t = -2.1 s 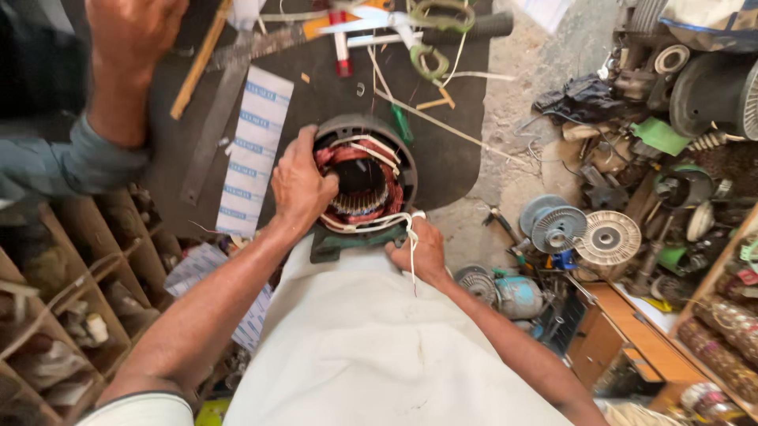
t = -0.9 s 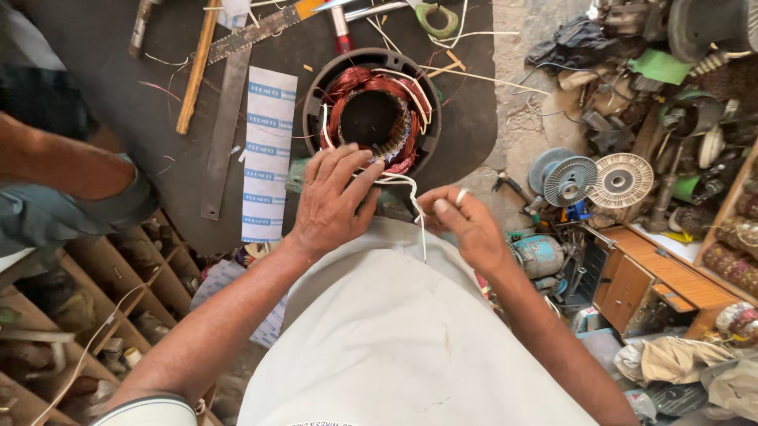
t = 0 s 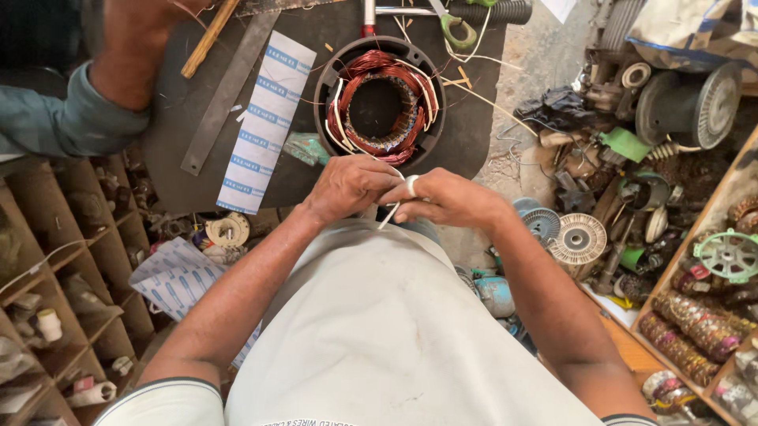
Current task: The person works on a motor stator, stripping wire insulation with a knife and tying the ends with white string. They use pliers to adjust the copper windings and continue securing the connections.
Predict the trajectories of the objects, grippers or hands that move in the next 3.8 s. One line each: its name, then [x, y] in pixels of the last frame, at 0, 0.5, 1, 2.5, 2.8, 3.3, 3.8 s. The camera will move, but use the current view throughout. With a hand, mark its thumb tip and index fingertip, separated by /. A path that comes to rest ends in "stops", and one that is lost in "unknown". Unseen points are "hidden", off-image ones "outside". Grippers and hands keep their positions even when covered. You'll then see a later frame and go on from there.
motor stator with copper windings: [379, 104] [379, 104] [375, 119] [369, 116] stops
left hand: [391, 188]/[398, 184] [379, 195]/[395, 175] [362, 213]/[381, 167] [354, 207]/[373, 164] [355, 206]/[373, 164] [351, 201]/[370, 156] [377, 157]/[390, 142]
right hand: [398, 220]/[385, 203] [408, 236]/[393, 193] [419, 139]/[408, 130] [427, 134]/[421, 137] [448, 155]/[443, 159] [447, 118]/[441, 111] [425, 176]/[432, 172]

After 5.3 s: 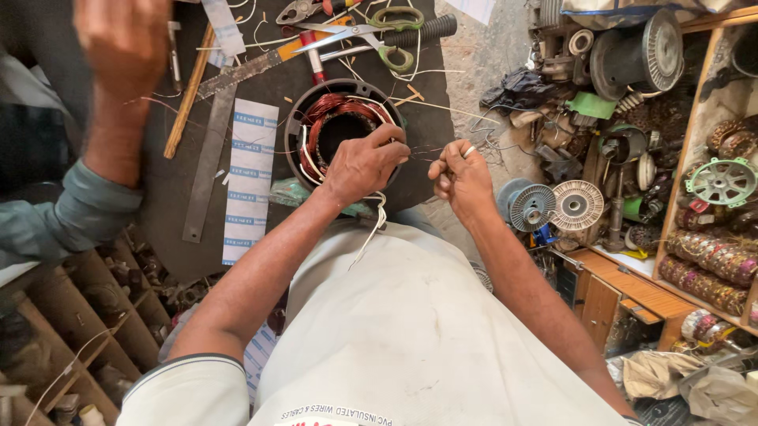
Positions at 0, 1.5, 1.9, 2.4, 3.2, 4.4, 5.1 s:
left hand: [402, 160]/[404, 154] [395, 151]/[404, 144] [404, 158]/[409, 136] [409, 155]/[412, 147] [395, 153]/[408, 147] [379, 161]/[376, 138] [350, 167]/[350, 147]
right hand: [450, 143]/[446, 154] [442, 150]/[438, 152] [448, 162]/[449, 150] [434, 147]/[429, 154] [440, 159]/[437, 157] [386, 154]/[384, 146] [377, 150]/[376, 144]

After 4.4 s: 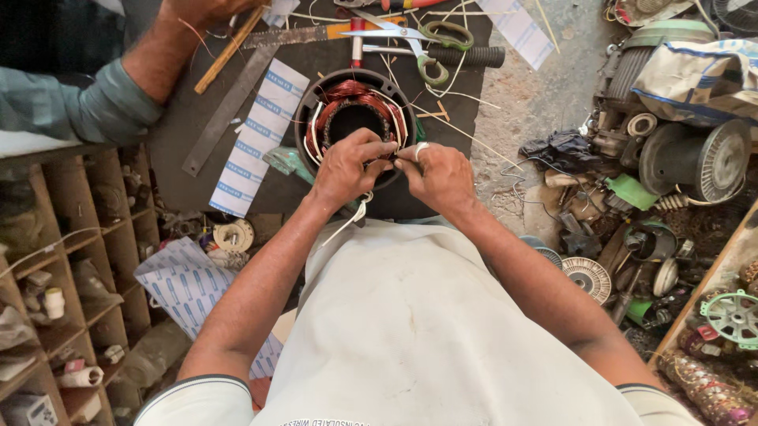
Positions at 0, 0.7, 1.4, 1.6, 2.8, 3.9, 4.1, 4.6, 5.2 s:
green-handled scissors: [417, 39] [417, 39] [417, 39] [417, 39] [417, 39] [417, 39] [415, 28] [439, 1] [433, 222]
left hand: [391, 165]/[395, 142] [360, 160]/[366, 141] [374, 166]/[377, 151] [380, 161]/[388, 142] [396, 163]/[401, 158] [399, 152]/[410, 151] [398, 154]/[403, 152] [392, 149]/[398, 144] [404, 147]/[398, 118]
right hand: [399, 161]/[400, 152] [393, 154]/[394, 148] [405, 154]/[405, 150] [404, 154]/[403, 149] [414, 164]/[414, 157] [434, 131]/[437, 132] [440, 51]/[444, 32] [464, 27]/outside [421, 244]/[442, 231]

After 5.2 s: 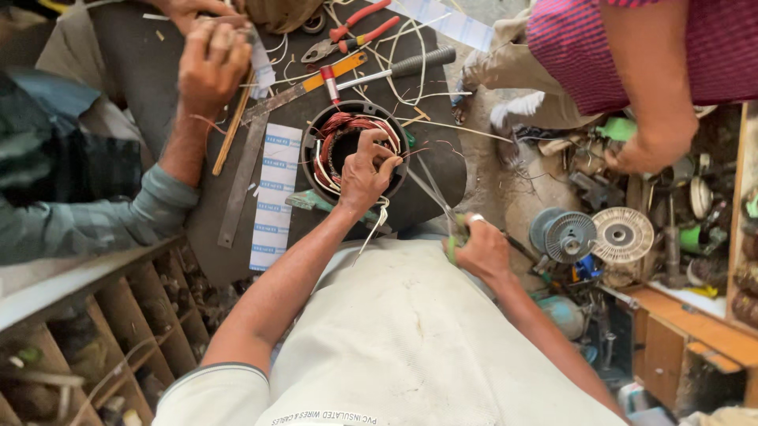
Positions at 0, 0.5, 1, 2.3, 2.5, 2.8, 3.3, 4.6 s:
green-handled scissors: [447, 211] [419, 190] [418, 182] [355, 81] stops
left hand: [397, 157]/[383, 135] [399, 160]/[412, 141] [410, 158]/[412, 155] [393, 136]/[393, 131] [409, 147]/[410, 141] [417, 160]/[423, 154] [393, 172]/[400, 169] [310, 280]/[302, 278]
right hand: [444, 238]/[459, 220] [419, 207]/[430, 199] [417, 205]/[431, 193] [410, 120]/[403, 124] [426, 150]/[425, 151] [432, 156]/[434, 157] [412, 166]/[417, 171] [275, 102]/[263, 93]

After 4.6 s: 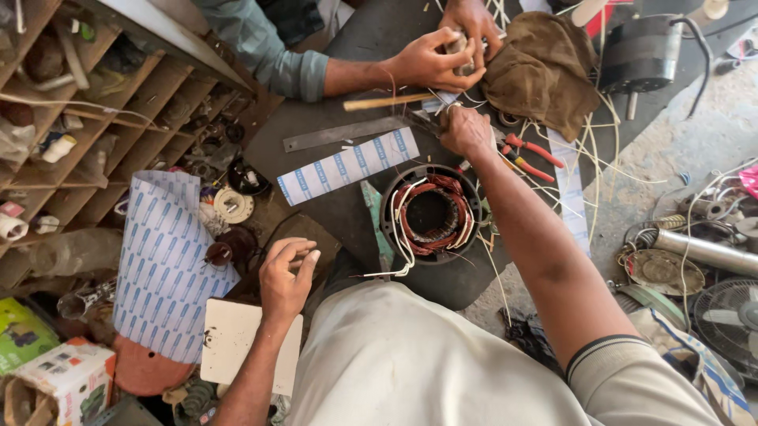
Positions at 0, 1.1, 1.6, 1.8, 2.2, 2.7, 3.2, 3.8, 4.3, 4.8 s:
hacksaw-blade knife with orange handle: [429, 122] [461, 124] [479, 120] [514, 154] [592, 231] [583, 398] outside [486, 348] [480, 310] [508, 338]
left hand: [315, 253]/[312, 244] [302, 253]/[299, 243] [319, 247]/[317, 237] [339, 234]/[339, 224] [393, 233]/[396, 227] [436, 258]/[441, 248] [441, 267]/[444, 263] [425, 259]/[429, 264] [427, 260]/[431, 262] [386, 197]/[395, 187]
right hand: [439, 134]/[440, 120] [475, 130]/[481, 115] [502, 116]/[507, 110] unknown

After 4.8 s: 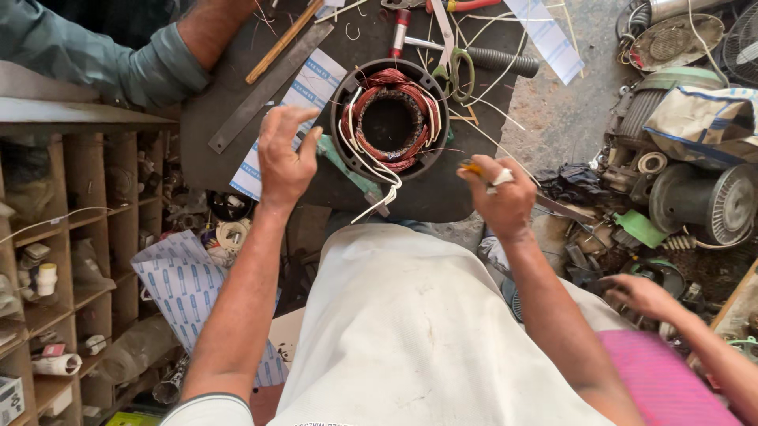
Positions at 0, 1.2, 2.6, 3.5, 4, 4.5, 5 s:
hacksaw-blade knife with orange handle: [529, 195] outside stops
left hand: [324, 131]/[323, 114] [326, 142]/[327, 135] [337, 148]/[340, 136] [348, 124]/[371, 99] [348, 125]/[370, 101] [346, 121]/[364, 98] [331, 114]/[343, 94]
right hand: [459, 171]/[474, 158] [444, 207]/[444, 200] [445, 255]/[449, 250] [440, 274]/[444, 269] [440, 272]/[445, 267] [439, 231]/[444, 223] [415, 205]/[411, 161]

